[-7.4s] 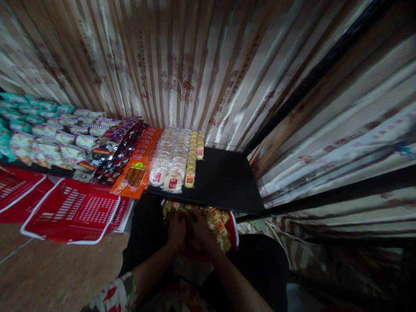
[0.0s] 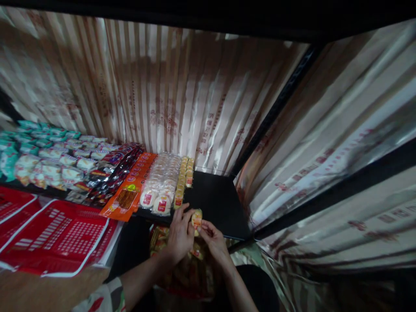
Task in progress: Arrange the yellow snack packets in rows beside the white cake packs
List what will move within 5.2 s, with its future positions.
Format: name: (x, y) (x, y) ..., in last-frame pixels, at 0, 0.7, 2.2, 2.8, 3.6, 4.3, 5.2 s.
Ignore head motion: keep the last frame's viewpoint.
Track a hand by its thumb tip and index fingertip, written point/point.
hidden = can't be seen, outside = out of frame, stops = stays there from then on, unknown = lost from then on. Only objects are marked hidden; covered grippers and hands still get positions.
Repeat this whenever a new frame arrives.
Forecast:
yellow snack packet: (196, 220) (193, 192) (189, 185) stops
left hand: (189, 226)/(196, 214) (195, 204)/(194, 199) (193, 193)/(190, 188) (195, 214)/(194, 206) (165, 268)/(168, 260) (166, 260)/(169, 251) (193, 207)/(193, 199)
right hand: (198, 228)/(197, 223) (195, 196)/(195, 194) (190, 187)/(192, 183) (195, 206)/(193, 199) (174, 265)/(168, 263) (176, 255)/(176, 244) (195, 199)/(196, 194)

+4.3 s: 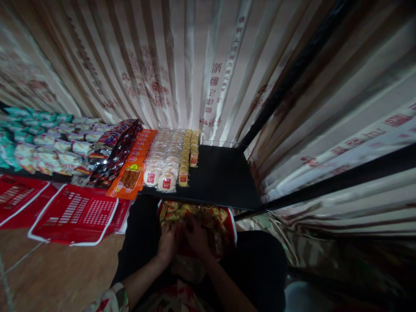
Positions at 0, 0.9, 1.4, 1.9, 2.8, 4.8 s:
yellow snack packet: hidden (201, 171) (197, 163) stops
left hand: (177, 231)/(179, 223) (200, 183)/(199, 175) (201, 175)/(199, 166) (200, 174)/(199, 166) (200, 191)/(201, 182) (174, 207)/(178, 204)
right hand: (186, 227)/(185, 217) (202, 175)/(203, 170) (198, 165)/(199, 161) (198, 167)/(197, 161) (201, 183)/(199, 174) (183, 202)/(177, 203)

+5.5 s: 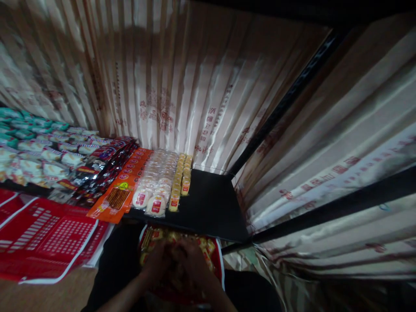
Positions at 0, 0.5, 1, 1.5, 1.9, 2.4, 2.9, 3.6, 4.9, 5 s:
yellow snack packet: hidden (184, 225) (194, 205) (187, 191) stops
left hand: (168, 253)/(172, 247) (182, 233)/(180, 229) (189, 222)/(189, 212) (193, 207)/(189, 198) (192, 203)/(189, 195) (192, 202)/(190, 194) (192, 202)/(190, 193) (190, 216)/(190, 207) unknown
right hand: (182, 248)/(175, 251) (189, 235)/(189, 225) (198, 211)/(196, 207) (191, 198)/(189, 194) (190, 196)/(188, 189) (188, 198)/(188, 188) (188, 199)/(187, 190) (191, 213)/(186, 202) unknown

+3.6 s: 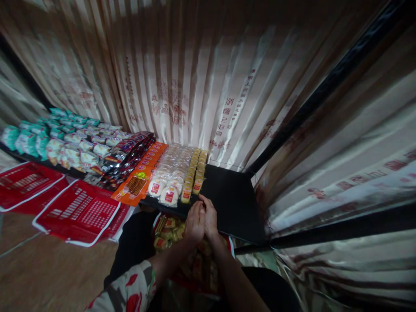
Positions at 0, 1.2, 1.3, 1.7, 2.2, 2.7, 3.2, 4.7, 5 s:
yellow snack packet: hidden hidden hidden hidden hidden (186, 234) (200, 222) (200, 191) (199, 190)

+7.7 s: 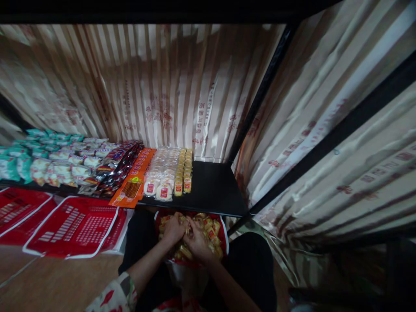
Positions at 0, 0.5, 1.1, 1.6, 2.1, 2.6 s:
yellow snack packet: (186, 224) (196, 218) (193, 206) (189, 187) (187, 186) (187, 185)
left hand: (185, 220)/(182, 218) (190, 227)/(191, 223) (189, 215)/(189, 212) (185, 202)/(189, 197) (184, 202)/(189, 194) (187, 198)/(190, 191)
right hand: (186, 234)/(185, 219) (195, 222)/(196, 214) (194, 210)/(194, 205) (192, 191)/(192, 187) (190, 188)/(191, 183) (190, 190)/(191, 189)

